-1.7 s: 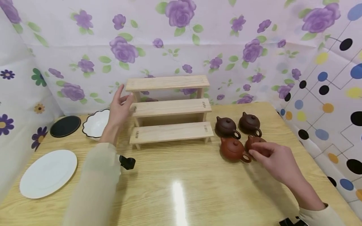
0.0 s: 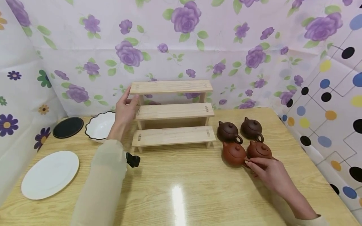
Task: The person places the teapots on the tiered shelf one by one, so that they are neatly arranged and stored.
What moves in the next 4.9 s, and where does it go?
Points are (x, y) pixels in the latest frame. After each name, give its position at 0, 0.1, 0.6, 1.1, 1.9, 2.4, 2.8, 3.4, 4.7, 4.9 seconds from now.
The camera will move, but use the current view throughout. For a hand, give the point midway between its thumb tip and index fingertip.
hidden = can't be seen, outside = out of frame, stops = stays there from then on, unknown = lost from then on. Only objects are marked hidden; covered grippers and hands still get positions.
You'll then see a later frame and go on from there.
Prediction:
red-brown clay teapot with round handle: (234, 154) (234, 155) (235, 152) (227, 146) (204, 133) (192, 118) (180, 101) (162, 88) (144, 79) (143, 80)
right hand: (243, 161) (243, 161) (247, 157) (239, 147) (218, 133) (206, 119) (194, 102) (176, 89) (157, 79) (156, 79)

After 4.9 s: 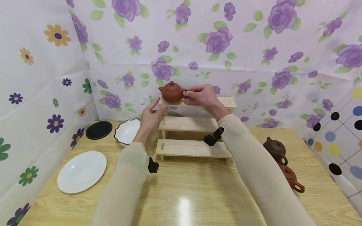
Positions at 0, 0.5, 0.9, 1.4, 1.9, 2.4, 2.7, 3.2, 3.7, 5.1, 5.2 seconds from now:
right hand: (183, 93) (182, 93) (182, 93) (186, 92) (211, 86) (245, 101) (264, 118) (290, 150) (298, 169) (291, 184) (291, 184)

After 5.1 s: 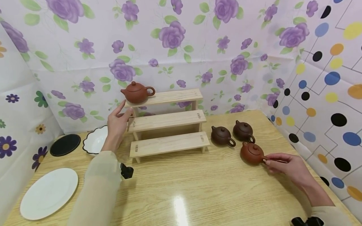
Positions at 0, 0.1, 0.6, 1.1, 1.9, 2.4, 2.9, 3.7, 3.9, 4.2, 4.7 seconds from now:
red-brown clay teapot with angular handle: (252, 154) (252, 154) (252, 154) (253, 155) (245, 141) (229, 128) (217, 118) (200, 99) (198, 96) (193, 93) (188, 89)
right hand: (260, 159) (260, 159) (261, 159) (262, 158) (255, 144) (240, 129) (229, 118) (212, 99) (208, 96) (204, 93) (199, 89)

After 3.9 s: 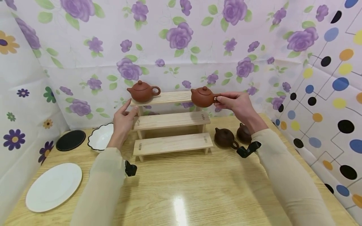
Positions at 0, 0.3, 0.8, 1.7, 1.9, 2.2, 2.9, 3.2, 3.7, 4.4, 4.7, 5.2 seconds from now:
red-brown clay teapot with angular handle: (203, 97) (199, 94) (193, 90) (188, 89) stops
left hand: (133, 102) (133, 102) (133, 102) (133, 102) (133, 102) (133, 102) (133, 102) (133, 102) (133, 102) (129, 108) (132, 118) (135, 124)
right hand: (213, 98) (209, 94) (204, 90) (198, 87) (197, 88) (196, 88) (196, 87) (195, 87) (195, 87) (208, 85) (218, 91) (230, 112)

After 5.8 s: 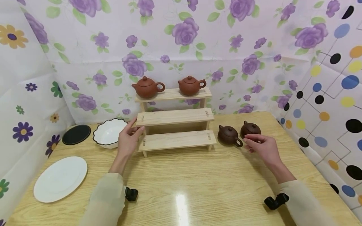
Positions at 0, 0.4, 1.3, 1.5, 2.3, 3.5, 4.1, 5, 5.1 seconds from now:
dark brown clay teapot: (228, 136) (228, 136) (228, 136) (228, 135) (230, 134) (232, 118) (219, 111) (193, 108) (190, 109)
right hand: (241, 136) (237, 139) (235, 141) (235, 141) (237, 139) (244, 123) (232, 114) (207, 109) (204, 110)

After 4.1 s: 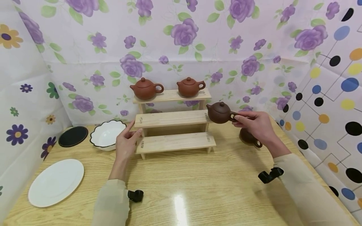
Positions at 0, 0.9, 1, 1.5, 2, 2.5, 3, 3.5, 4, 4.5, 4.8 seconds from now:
dark brown clay teapot: (219, 113) (192, 110) (189, 111) (174, 110) (159, 110) (153, 113) (149, 115) stops
right hand: (231, 116) (206, 111) (203, 112) (188, 110) (173, 109) (166, 112) (162, 112) (161, 112) (162, 113) (172, 107) (191, 102)

